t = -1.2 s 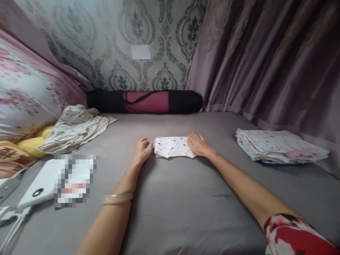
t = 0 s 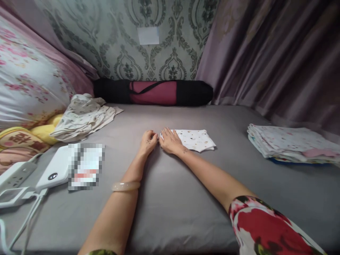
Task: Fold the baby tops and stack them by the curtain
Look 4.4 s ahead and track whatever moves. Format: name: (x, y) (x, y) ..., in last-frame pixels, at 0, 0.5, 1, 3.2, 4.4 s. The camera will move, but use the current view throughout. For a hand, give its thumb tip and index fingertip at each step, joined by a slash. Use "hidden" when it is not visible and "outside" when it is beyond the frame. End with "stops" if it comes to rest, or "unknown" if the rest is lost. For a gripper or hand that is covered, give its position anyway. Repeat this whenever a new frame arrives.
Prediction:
folded white patterned baby top: (186, 140) (186, 139) (185, 140) (202, 134) (308, 138)
left hand: (156, 135)/(157, 136) (165, 135)/(165, 131) (170, 141)/(169, 135) (193, 119)/(192, 118) (291, 140)/(286, 131)
right hand: (160, 138)/(162, 131) (185, 133)/(186, 127) (194, 136)/(195, 131) (227, 132)/(223, 124) outside/(334, 128)

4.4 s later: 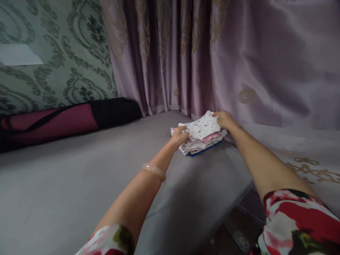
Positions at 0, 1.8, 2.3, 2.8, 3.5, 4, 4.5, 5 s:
folded white patterned baby top: (201, 127) (130, 139) stops
cream long-sleeved buttoned baby top: outside outside outside outside outside outside outside (4, 150)
left hand: (188, 134)/(187, 127) (94, 166)/(90, 163) (94, 166)/(91, 163) (93, 164)/(88, 160) outside/(2, 178) outside outside outside
right hand: (219, 119)/(212, 116) (187, 127)/(189, 126) (178, 135)/(180, 129) (146, 146)/(144, 135) (97, 175)/(100, 166) (98, 175)/(100, 167) (98, 175)/(100, 167) (98, 174)/(96, 168)

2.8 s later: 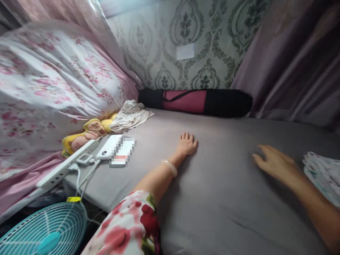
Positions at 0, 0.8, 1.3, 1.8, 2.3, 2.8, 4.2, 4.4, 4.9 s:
cream long-sleeved buttoned baby top: (129, 117) (129, 117) (129, 117) (130, 114) (168, 110) (205, 130) (231, 148) stops
left hand: (198, 141)/(193, 136) (157, 124)/(160, 123) (119, 127)/(118, 122) (127, 108)/(125, 107) (160, 91)/(158, 94) (211, 114)/(206, 113) (209, 132)/(205, 134) (209, 143)/(208, 142) (215, 133)/(209, 137)
right hand: (255, 155)/(255, 141) (200, 152)/(200, 146) (200, 152)/(200, 146) (200, 152)/(200, 146) (201, 151)/(199, 145) (220, 129)/(222, 128) (273, 134)/(267, 132) (267, 134)/(266, 137) (262, 133)/(263, 137)

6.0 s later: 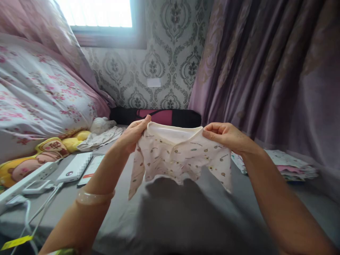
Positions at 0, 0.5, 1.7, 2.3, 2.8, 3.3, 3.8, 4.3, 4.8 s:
cream long-sleeved buttoned baby top: (174, 156) (172, 164) (178, 144) (178, 136) (177, 134) (173, 154) (173, 183) (173, 170) (173, 157)
left hand: (151, 115)/(151, 133) (161, 129)/(155, 134) (165, 121)/(160, 119) (159, 108)/(157, 114) (153, 109)/(157, 112) (139, 112)/(138, 111) (162, 149)/(160, 152) (163, 143)/(161, 144) (163, 136)/(161, 137)
right hand: (203, 134)/(201, 136) (200, 133)/(199, 137) (202, 120)/(202, 121) (201, 115)/(198, 118) (202, 109)/(199, 108) (212, 119)/(205, 117) (190, 151)/(191, 154) (188, 146)/(189, 149) (185, 138)/(186, 139)

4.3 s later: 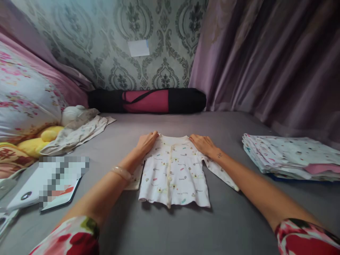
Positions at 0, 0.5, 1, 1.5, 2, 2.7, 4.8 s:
cream long-sleeved buttoned baby top: (172, 170) (172, 152) (172, 150) (166, 147) (165, 147) (165, 148) (173, 148)
left hand: (158, 136)/(156, 137) (158, 126)/(156, 127) (165, 127)/(164, 125) (193, 135)/(194, 132) (200, 138)/(195, 131) (206, 142)/(195, 130) (137, 150)/(137, 150)
right hand: (190, 139)/(191, 141) (185, 127)/(187, 128) (203, 126)/(205, 137) (219, 143)/(220, 143) (227, 135)/(225, 135) (231, 137)/(227, 136) (213, 129)/(216, 127)

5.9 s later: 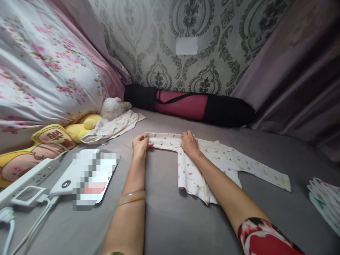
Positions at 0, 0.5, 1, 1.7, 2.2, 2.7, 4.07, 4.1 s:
left hand: (150, 136)/(150, 135) (148, 138)/(146, 138) (148, 138)/(143, 136) (148, 140)/(145, 138) (144, 140)/(139, 138) (171, 163)/(163, 159) (171, 180)/(183, 179) (170, 180)/(183, 179)
right hand: (185, 136)/(182, 135) (169, 144)/(172, 137) (167, 145)/(169, 137) (181, 141)/(185, 135) (220, 165)/(216, 158) (240, 213)/(233, 188) (248, 204)/(228, 189) (250, 204)/(229, 189)

